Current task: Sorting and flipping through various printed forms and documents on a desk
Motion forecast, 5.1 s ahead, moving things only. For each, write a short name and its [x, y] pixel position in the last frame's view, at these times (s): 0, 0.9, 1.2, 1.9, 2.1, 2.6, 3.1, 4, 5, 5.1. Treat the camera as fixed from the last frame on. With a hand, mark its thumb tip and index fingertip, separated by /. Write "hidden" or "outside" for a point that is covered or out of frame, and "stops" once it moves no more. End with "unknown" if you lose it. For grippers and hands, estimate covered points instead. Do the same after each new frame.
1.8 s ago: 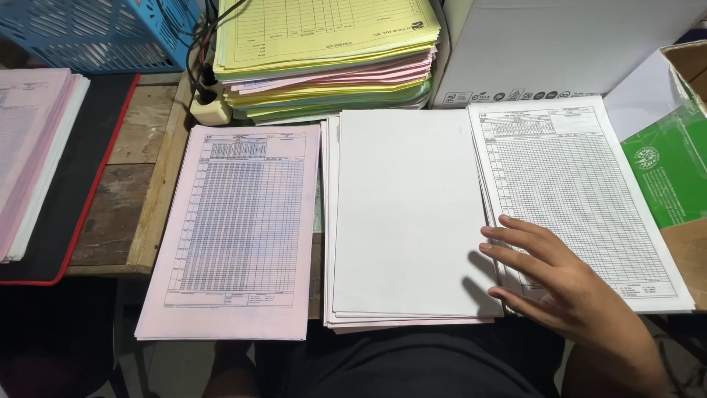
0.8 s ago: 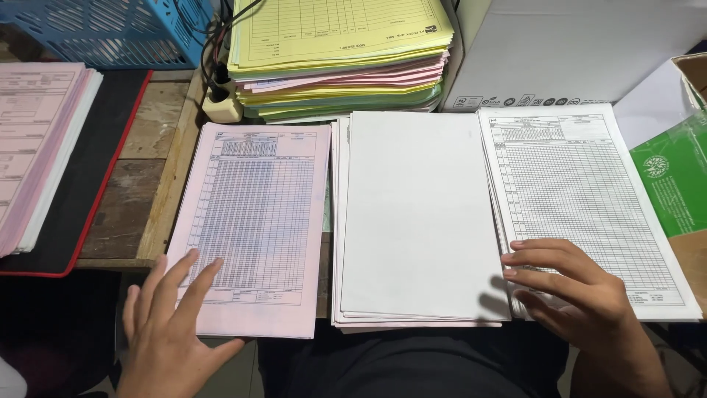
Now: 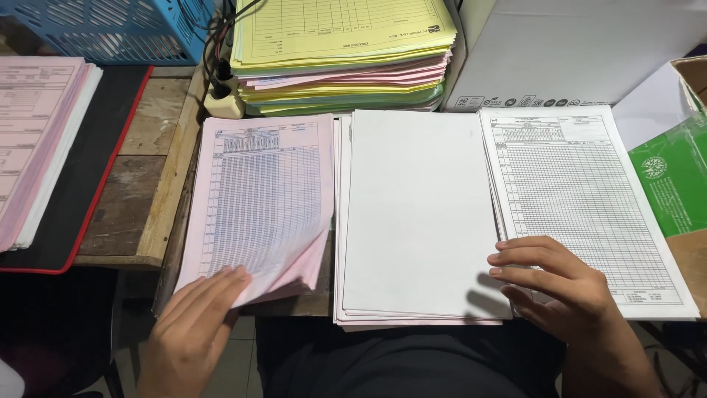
blank white sheet: [422, 206] [422, 206] [422, 206] [411, 194] [442, 197] [588, 183] [556, 203] [572, 199] stops
pink sheet with four receipt tables: hidden hidden hidden [469, 135] [469, 135] [469, 135] [419, 205] [287, 200] [255, 209] [259, 209]
left hand: [211, 310]/[247, 281] [370, 336]/[365, 278] [377, 305]/[345, 254] [388, 313]/[378, 271] [399, 309]/[383, 260] [400, 301]/[414, 306] [407, 303]/[412, 296] [250, 307]/[281, 296] [271, 328]/[266, 299] [279, 327]/[270, 297]
right hand: [500, 287]/[491, 274] [458, 320]/[440, 279] [448, 314]/[428, 286] [465, 293]/[449, 275] [517, 271]/[514, 269] [644, 268]/[621, 246] [613, 289]/[564, 266] [548, 307]/[524, 283] [430, 312]/[420, 278] [431, 310]/[421, 283]

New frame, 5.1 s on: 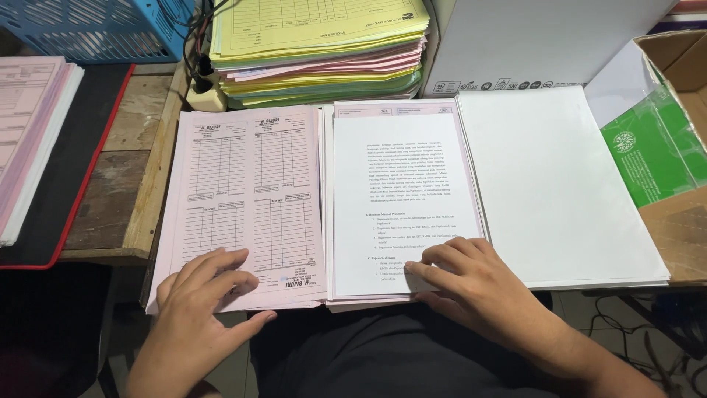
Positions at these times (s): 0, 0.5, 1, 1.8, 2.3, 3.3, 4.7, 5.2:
white sheet with typed paragraphs: [404, 199] [404, 199] [404, 199] [403, 201] [398, 195] [538, 172] [543, 177] [543, 177]
pink four-panel form: hidden hidden hidden hidden hidden [399, 186] [341, 181] [273, 205]
left hand: [272, 316]/[262, 287] [328, 214]/[328, 183] [335, 168]/[314, 146] [224, 129]/[175, 136] [226, 132]/[194, 131] [392, 298]/[384, 293] [249, 330]/[288, 304] [188, 315]/[202, 299]
right hand: [420, 295]/[409, 269] [422, 283]/[417, 278] [423, 288]/[415, 278] [432, 289]/[417, 279] [445, 279]/[430, 271] [573, 275]/[575, 221] [430, 287]/[429, 271] [424, 294]/[415, 269]

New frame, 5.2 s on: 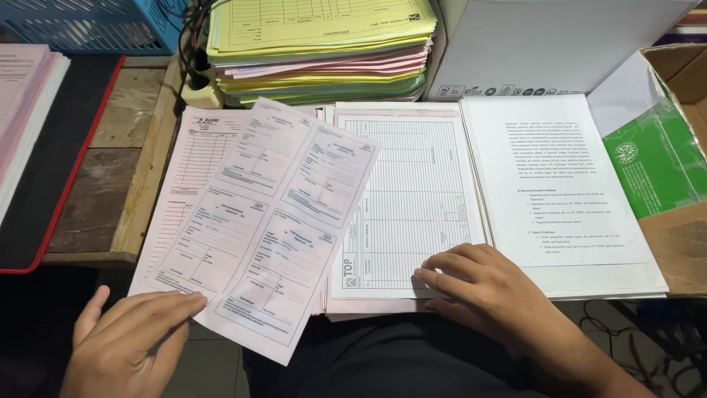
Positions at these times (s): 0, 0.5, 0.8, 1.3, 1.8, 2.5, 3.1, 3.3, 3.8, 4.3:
pink four-panel form: [274, 207] [238, 190] [242, 193] [241, 190] [220, 188] [247, 191] [252, 190] [253, 192] [243, 191] [243, 191]
white TOP table form: [407, 201] [409, 198] [410, 196] [409, 197] [408, 198] [396, 193] [403, 188] [459, 199] [568, 166] [546, 180]
left hand: [184, 320]/[200, 303] [151, 296]/[168, 285] [164, 291]/[181, 281] [178, 301]/[195, 285] [189, 307]/[207, 282] [237, 324]/[162, 244] [218, 316]/[199, 276] [207, 305]/[196, 276] [191, 300]/[181, 267] [335, 315]/[349, 302]
right hand: [426, 300]/[418, 275] [448, 290]/[429, 272] [447, 288]/[428, 273] [441, 287]/[426, 273] [439, 287]/[425, 275] [449, 276]/[434, 264] [464, 263]/[448, 254] [523, 253]/[510, 250] [634, 233]/[612, 223] [595, 272]/[584, 227]

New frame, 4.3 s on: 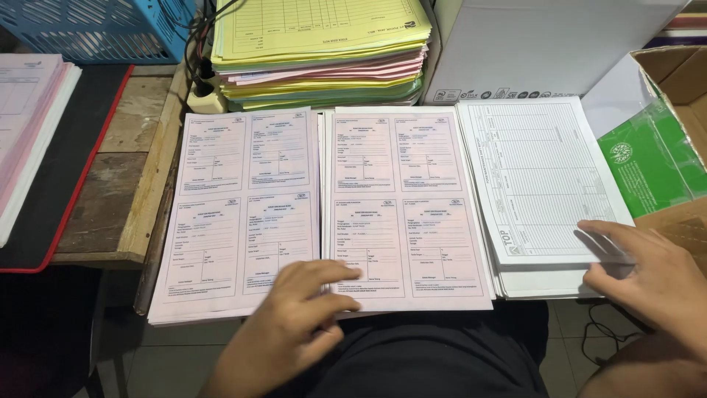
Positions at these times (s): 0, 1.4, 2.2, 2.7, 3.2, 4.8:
pink four-panel form: [400, 198] [247, 196] stops
white docket form: hidden [402, 196] [400, 200] [401, 192] [429, 227] [557, 185]
left hand: [336, 315]/[350, 302] [218, 278]/[231, 275] [200, 304]/[214, 301] [210, 315]/[223, 298] [286, 280]/[272, 243] [292, 279]/[275, 245]
right hand: [593, 270]/[581, 226] [432, 309]/[423, 291] [440, 297]/[433, 289] [462, 275]/[450, 267] [546, 321]/[537, 307] [665, 236]/[638, 207]

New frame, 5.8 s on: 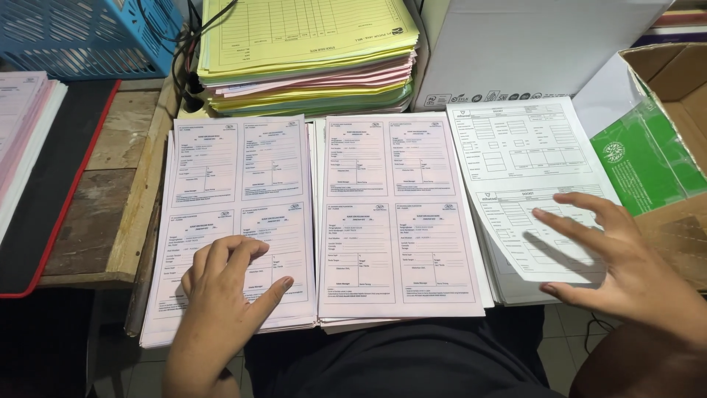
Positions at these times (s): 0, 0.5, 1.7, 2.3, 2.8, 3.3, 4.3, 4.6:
pink four-panel form: [392, 201] [392, 201] [392, 199] [247, 208] [237, 211] [235, 204] stops
left hand: [290, 283]/[270, 256] [290, 283]/[270, 256] [381, 293]/[395, 294] [196, 300]/[220, 298] [185, 296]/[213, 283] [231, 338]/[231, 282] [292, 298]/[283, 258] [290, 297]/[282, 259]
right hand: [552, 290]/[540, 212] [517, 272]/[515, 221] [494, 227]/[501, 195] [495, 232]/[500, 199] [499, 233]/[500, 198] [503, 237]/[499, 203] [434, 318]/[424, 308] [451, 315]/[429, 304]

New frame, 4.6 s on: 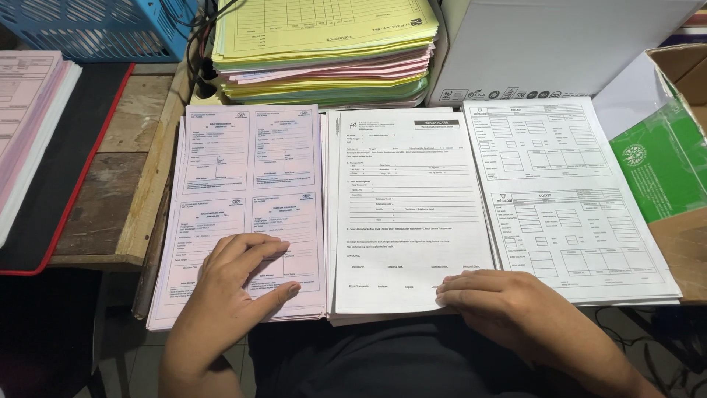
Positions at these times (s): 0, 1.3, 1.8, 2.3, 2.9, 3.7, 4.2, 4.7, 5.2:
white form with black title bar: [409, 205] [525, 180] [560, 185] [559, 190] stops
pink docket form: hidden [407, 204] [407, 204] [407, 204] [404, 207] [280, 188] [248, 200] [241, 200] [240, 200]
left hand: [297, 288]/[290, 250] [300, 281]/[291, 247] [313, 288]/[306, 251] [388, 305]/[381, 308] [390, 296]/[386, 290] [233, 275]/[250, 271] [206, 270]/[223, 264] [240, 311]/[233, 292] [329, 263]/[313, 222]
right hand: [460, 314]/[437, 302] [617, 254]/[609, 260] [619, 286]/[605, 246] [543, 266]/[533, 224] [527, 236]/[527, 216] [528, 250]/[520, 225] [465, 307]/[451, 284] [452, 309]/[436, 294] [426, 312]/[413, 297]

